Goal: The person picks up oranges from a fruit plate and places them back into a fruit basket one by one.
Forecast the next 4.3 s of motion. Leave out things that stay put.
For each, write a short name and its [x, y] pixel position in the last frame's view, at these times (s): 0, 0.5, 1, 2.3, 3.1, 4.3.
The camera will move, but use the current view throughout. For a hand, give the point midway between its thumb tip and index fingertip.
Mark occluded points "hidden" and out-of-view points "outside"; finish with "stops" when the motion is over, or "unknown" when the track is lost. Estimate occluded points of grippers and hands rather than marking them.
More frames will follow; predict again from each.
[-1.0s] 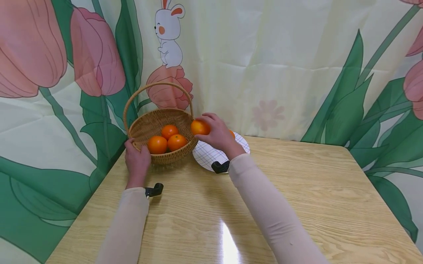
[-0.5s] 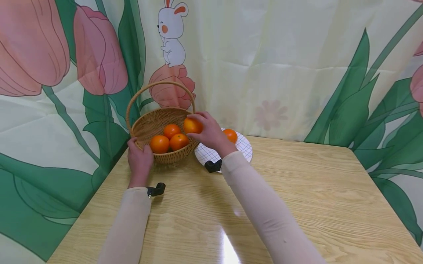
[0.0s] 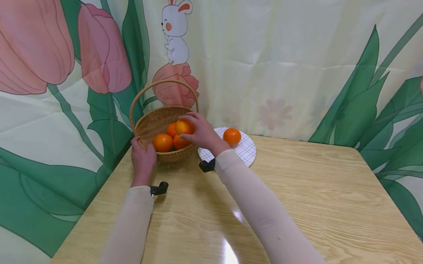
orange: [184, 128] [177, 134] [174, 140] [165, 147] stops
right hand: [180, 128] [173, 135] [170, 140] [187, 132] [209, 129] [226, 133]

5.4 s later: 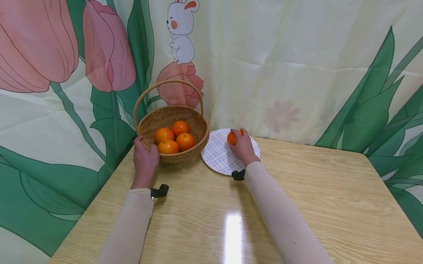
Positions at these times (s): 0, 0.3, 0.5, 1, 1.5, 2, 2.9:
orange: [235, 138] [234, 137] [233, 135] [227, 129] [222, 125] [211, 123] [192, 133]
right hand: [232, 138] [232, 137] [230, 135] [225, 129] [219, 125] [209, 124] [190, 133]

